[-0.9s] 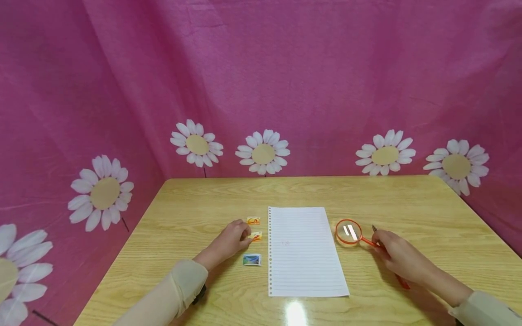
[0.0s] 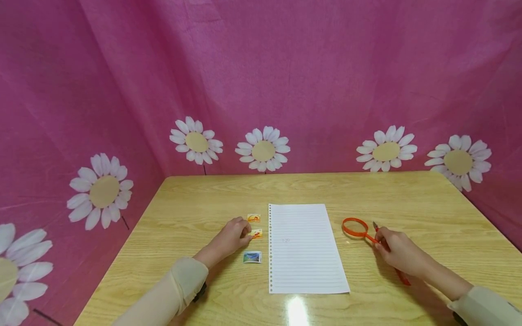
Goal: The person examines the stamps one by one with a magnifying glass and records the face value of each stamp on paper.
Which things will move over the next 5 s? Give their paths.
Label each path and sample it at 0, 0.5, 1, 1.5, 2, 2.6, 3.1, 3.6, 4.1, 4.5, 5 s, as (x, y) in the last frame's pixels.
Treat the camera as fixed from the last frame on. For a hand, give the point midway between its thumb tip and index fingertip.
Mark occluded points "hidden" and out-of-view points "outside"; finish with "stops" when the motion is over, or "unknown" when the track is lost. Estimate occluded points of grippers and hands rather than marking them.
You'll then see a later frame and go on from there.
red pen: (391, 255) (391, 255) (391, 255) (391, 255) (391, 255) (391, 255) (391, 255) (391, 254) (397, 254) (398, 254) (396, 234)
left hand: (255, 232) (255, 232) (255, 232) (255, 231) (261, 238) (272, 262) (276, 275) stops
right hand: (373, 241) (373, 247) (363, 256) (363, 253) (370, 239) (376, 231) (376, 230) (375, 225) (381, 228) (391, 235) (388, 226)

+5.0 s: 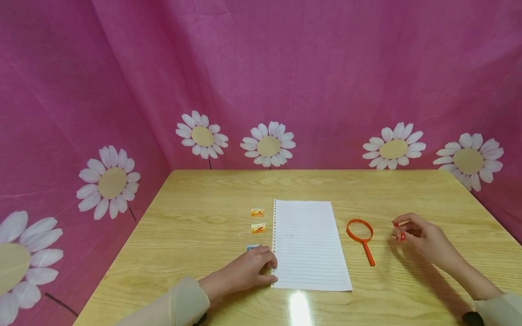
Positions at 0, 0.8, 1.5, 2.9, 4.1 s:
red pen: (401, 233) (420, 235) (397, 241) (337, 231) (331, 232)
right hand: (393, 224) (384, 234) (366, 238) (317, 232) (314, 231)

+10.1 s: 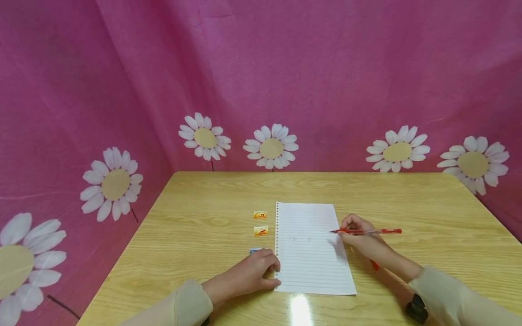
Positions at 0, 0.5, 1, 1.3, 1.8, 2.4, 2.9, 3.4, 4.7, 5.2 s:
red pen: (365, 232) (374, 231) (386, 232) (397, 233) (412, 234) (425, 237) (430, 235) (431, 234) (407, 249) (400, 254)
right hand: (340, 229) (347, 229) (356, 228) (364, 228) (377, 227) (390, 228) (393, 222) (393, 223) (395, 223) (385, 228)

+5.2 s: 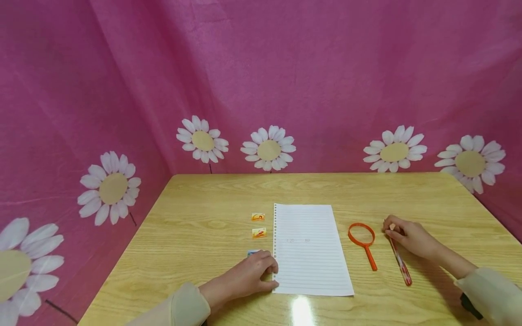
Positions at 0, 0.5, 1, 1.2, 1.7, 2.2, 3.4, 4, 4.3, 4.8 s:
orange magnifying glass: (364, 240) (364, 240) (364, 240) (364, 240) (364, 240) (365, 240) (361, 236) (358, 226) (352, 226) (348, 225)
left hand: (279, 275) (280, 273) (266, 241) (260, 233) (255, 221) (254, 217) (259, 215) stops
right hand: (382, 228) (382, 229) (379, 233) (376, 237) (371, 249) (370, 253) (372, 251) (372, 241) (368, 238) (364, 236)

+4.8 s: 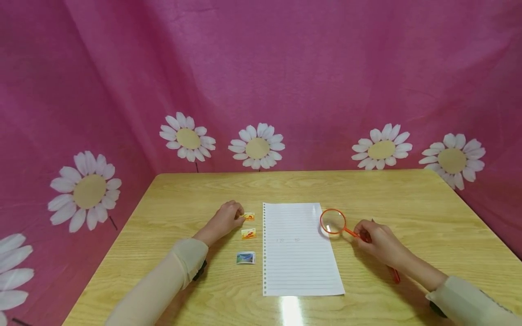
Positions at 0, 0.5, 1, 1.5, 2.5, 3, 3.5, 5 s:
orange magnifying glass: (338, 224) (328, 223) (314, 222) (301, 220) (279, 217) (271, 216) (266, 216) (263, 216)
right hand: (354, 234) (344, 232) (331, 231) (320, 228) (297, 222) (290, 221) (285, 220) (281, 220)

